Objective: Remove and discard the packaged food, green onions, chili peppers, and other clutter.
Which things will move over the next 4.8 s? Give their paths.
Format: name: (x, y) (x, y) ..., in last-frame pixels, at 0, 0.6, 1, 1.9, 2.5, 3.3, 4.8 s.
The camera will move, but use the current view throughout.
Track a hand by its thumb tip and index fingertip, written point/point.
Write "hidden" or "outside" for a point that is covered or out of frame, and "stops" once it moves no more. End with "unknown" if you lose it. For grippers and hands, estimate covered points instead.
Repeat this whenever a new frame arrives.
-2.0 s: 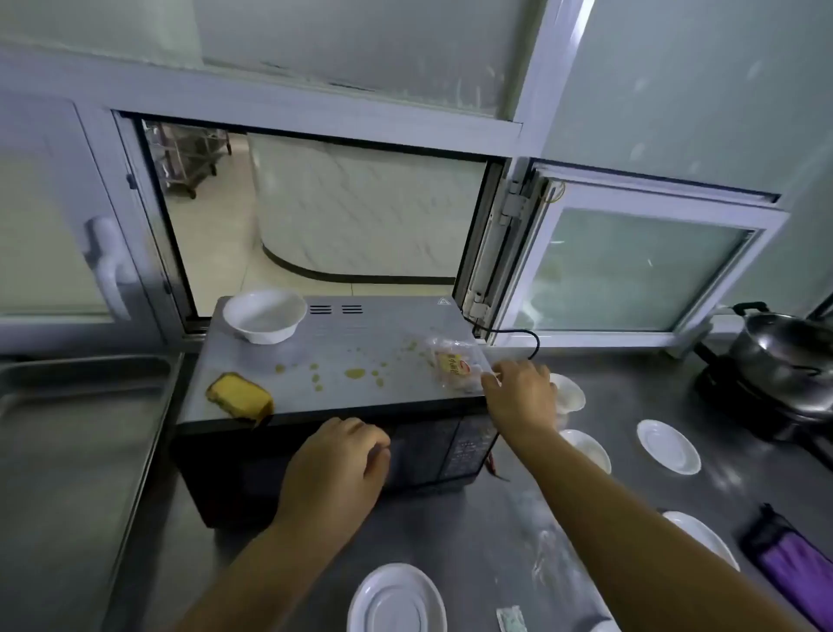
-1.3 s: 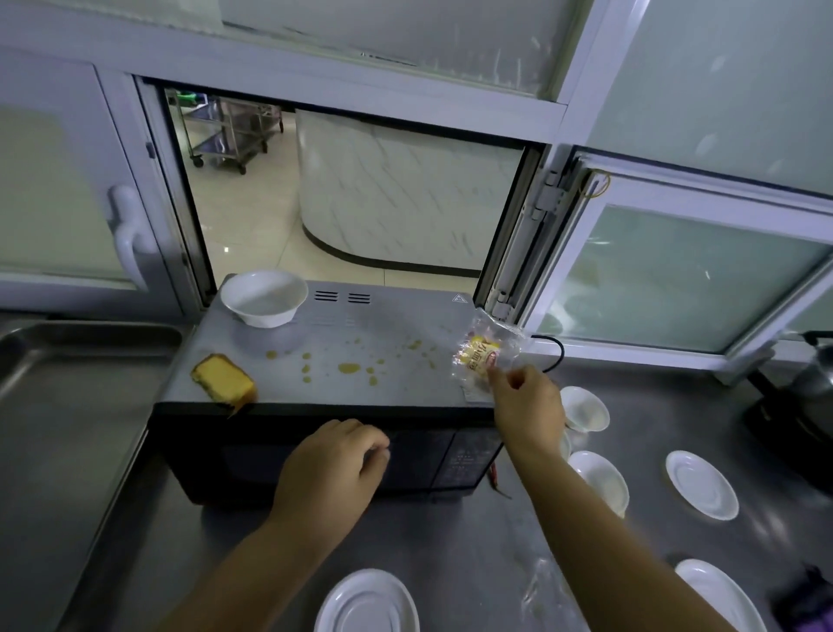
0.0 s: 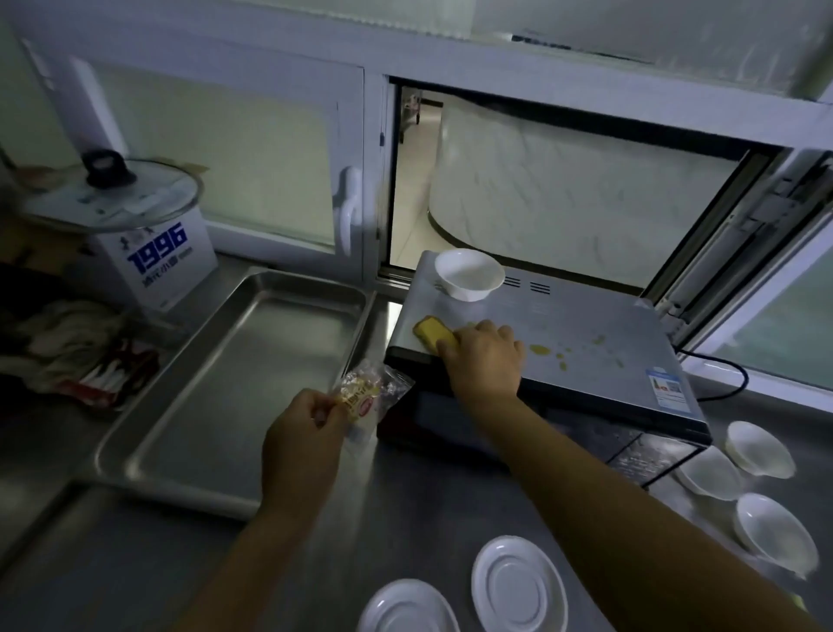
clear plastic snack wrapper: (368, 394) (416, 444) (552, 515) (598, 631) (639, 628) (604, 620) (668, 616)
yellow cake slice: (435, 335) (452, 432) (538, 539) outside outside outside outside
left hand: (343, 405)/(338, 419) (402, 453)/(406, 450) (536, 549)/(531, 533) outside outside (580, 623)/(583, 617) (665, 626)/(649, 605)
right hand: (443, 336)/(462, 344) (456, 450)/(463, 438) (547, 556)/(552, 559) outside/(650, 628) outside outside (718, 588)/(707, 580)

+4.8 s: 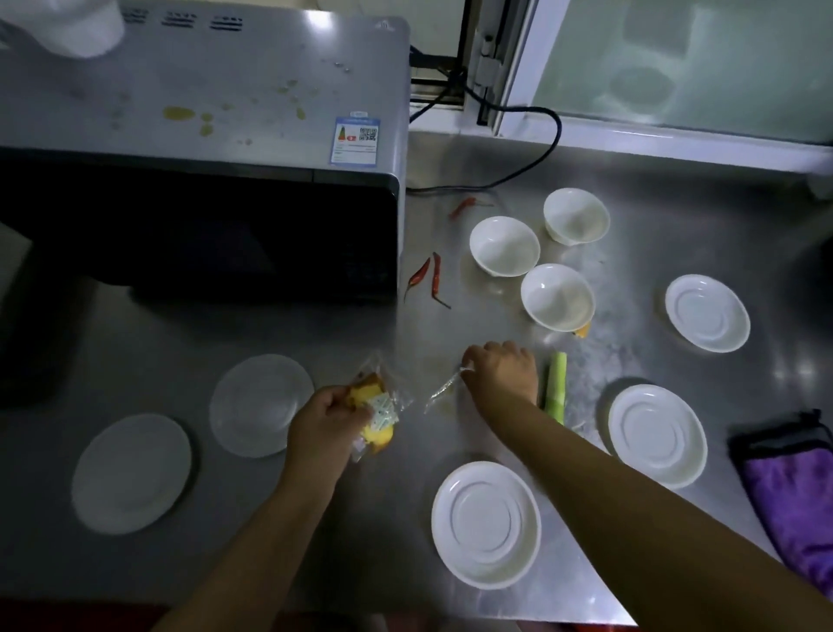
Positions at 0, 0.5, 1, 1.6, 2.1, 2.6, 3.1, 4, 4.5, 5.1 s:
clear plastic snack wrapper: (377, 397) (413, 390) (450, 391) (429, 387) (451, 383) (539, 420) (644, 602) (625, 610) stops
yellow cake slice: (372, 414) (412, 397) (448, 400) (421, 395) (439, 398) (526, 435) (617, 602) (619, 609) stops
small white-green sachet: (381, 410) (435, 392) (496, 384) (514, 363) (553, 390) hidden hidden hidden hidden hidden
clear plastic strip: (445, 387) (447, 392) (496, 390) (504, 378) hidden hidden hidden hidden hidden hidden
small orange food scrap: (582, 331) (582, 331) (582, 331) (596, 342) (613, 354) (652, 513) hidden hidden hidden hidden
left hand: (370, 406)/(358, 391) (423, 389)/(417, 373) (495, 395)/(478, 373) (498, 381)/(483, 359) (528, 405)/(514, 380) (650, 537)/(628, 491) outside outside outside (667, 559)/(691, 576)
right hand: (470, 362)/(469, 356) (468, 372)/(476, 374) (513, 363)/(522, 378) (597, 321)/(595, 324) (609, 352)/(621, 357) (655, 518)/(677, 515) outside outside outside outside

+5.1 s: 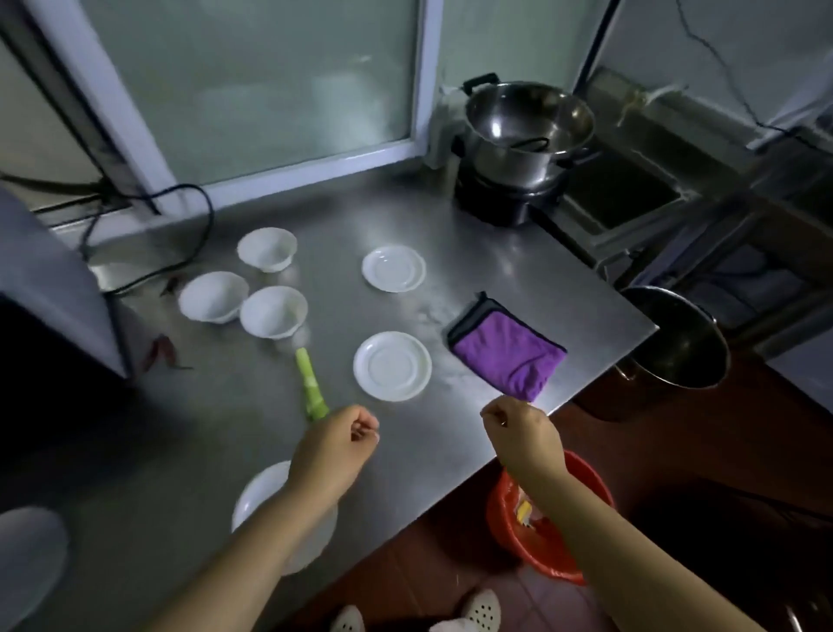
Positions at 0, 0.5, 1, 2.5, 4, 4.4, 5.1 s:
green onion stalk: (311, 386) (311, 386) (314, 399) (78, 454) (137, 364) (139, 369) (155, 392)
red chili peppers: (161, 352) (161, 352) (161, 352) (149, 343) (163, 267) (167, 269) (202, 305)
left hand: (373, 434)/(376, 432) (197, 495)/(192, 494) (192, 485)/(191, 490) (46, 436)/(45, 435) (120, 348)/(116, 346) (120, 349)/(116, 341) (137, 382)/(133, 383)
right hand: (492, 415)/(484, 417) (328, 415)/(328, 423) (292, 410)/(316, 389) (127, 339)/(154, 334) (154, 270)/(150, 267) (168, 268)/(164, 269) (199, 315)/(189, 312)

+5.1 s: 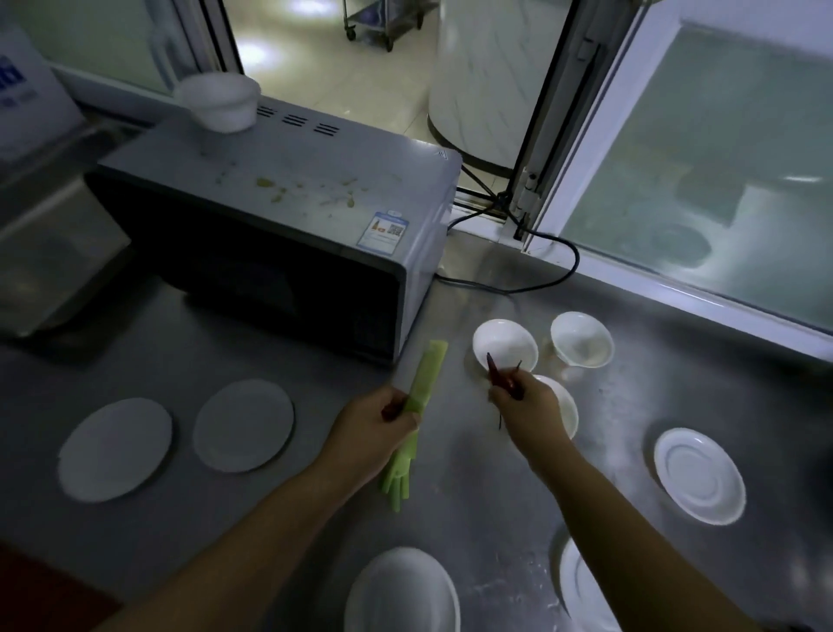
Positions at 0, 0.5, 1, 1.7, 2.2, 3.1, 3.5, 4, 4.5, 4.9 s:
green onion stalk: (413, 422) (214, 453) outside outside outside outside outside outside outside outside
red chili peppers: (501, 379) (305, 435) outside outside outside outside stops
left hand: (414, 418)/(413, 420) (173, 449)/(170, 455) outside outside outside outside outside outside outside outside
right hand: (494, 392)/(488, 380) (278, 447)/(274, 450) outside outside outside outside outside outside outside outside

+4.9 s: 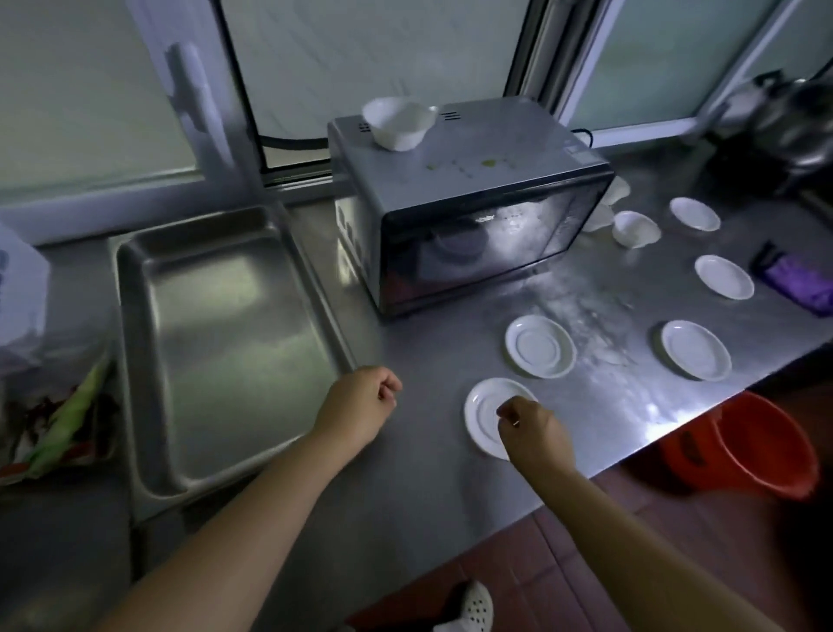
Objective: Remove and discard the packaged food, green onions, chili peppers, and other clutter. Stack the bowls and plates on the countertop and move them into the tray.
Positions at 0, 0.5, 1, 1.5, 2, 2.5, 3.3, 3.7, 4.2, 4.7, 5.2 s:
small white plate: (497, 416) (497, 416) (513, 406) (543, 345) (541, 348) (640, 347) (688, 352) (674, 333) (543, 327) (325, 357) (306, 382)
small white plate: (540, 345) (540, 345) (540, 345) (540, 348) (540, 352) (639, 351) (686, 356) (671, 336) (538, 331) (321, 363) (306, 387)
small white plate: (695, 349) (695, 349) (695, 349) (695, 349) (695, 349) (695, 349) (688, 357) (674, 337) (541, 332) (324, 364) (307, 388)
left hand: (385, 390)/(396, 388) (478, 427)/(480, 422) (482, 400)/(483, 400) (519, 333)/(516, 331) (516, 334)/(514, 329) (616, 333)/(623, 329) (677, 347)/(667, 339) (662, 331)/(662, 327) (522, 337)/(521, 329) (288, 390)/(287, 382) (264, 407)/(262, 406)
right hand: (512, 417)/(502, 416) (566, 422)/(561, 417) (567, 403)/(558, 394) (587, 350)/(578, 339) (587, 350)/(579, 340) (685, 351)/(682, 338) (733, 348)/(726, 342) (717, 323)/(707, 319) (580, 305)/(572, 302) (451, 336)/(440, 331) (460, 341)/(447, 336)

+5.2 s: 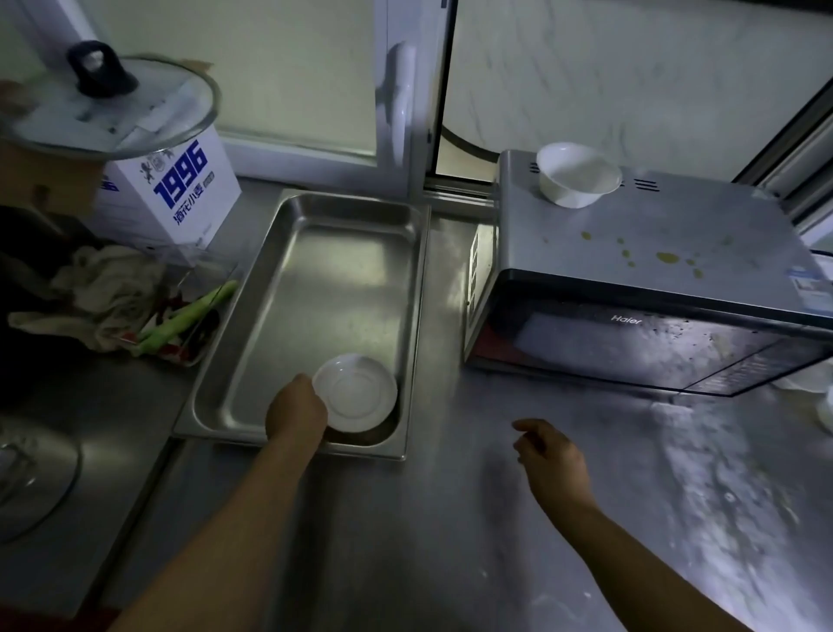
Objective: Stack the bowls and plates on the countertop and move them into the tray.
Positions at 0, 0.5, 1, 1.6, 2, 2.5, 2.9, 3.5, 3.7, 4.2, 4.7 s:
small white plate: (354, 392) (380, 402) (380, 402) (380, 402) (380, 402) (380, 402) hidden hidden hidden hidden hidden
small white bowl: (578, 175) (578, 175) (574, 176) (616, 182) (710, 282) outside outside outside outside outside outside
left hand: (305, 396)/(307, 393) (410, 287)/(408, 268) (549, 162)/(526, 149) (561, 188)/(573, 176) (657, 289)/(675, 284) outside outside outside outside (830, 415)/outside (800, 376)/(801, 365)
right hand: (523, 441)/(511, 427) (532, 404)/(519, 389) (617, 269)/(603, 254) (665, 284)/(653, 266) (816, 333)/(817, 325) outside outside outside outside outside outside

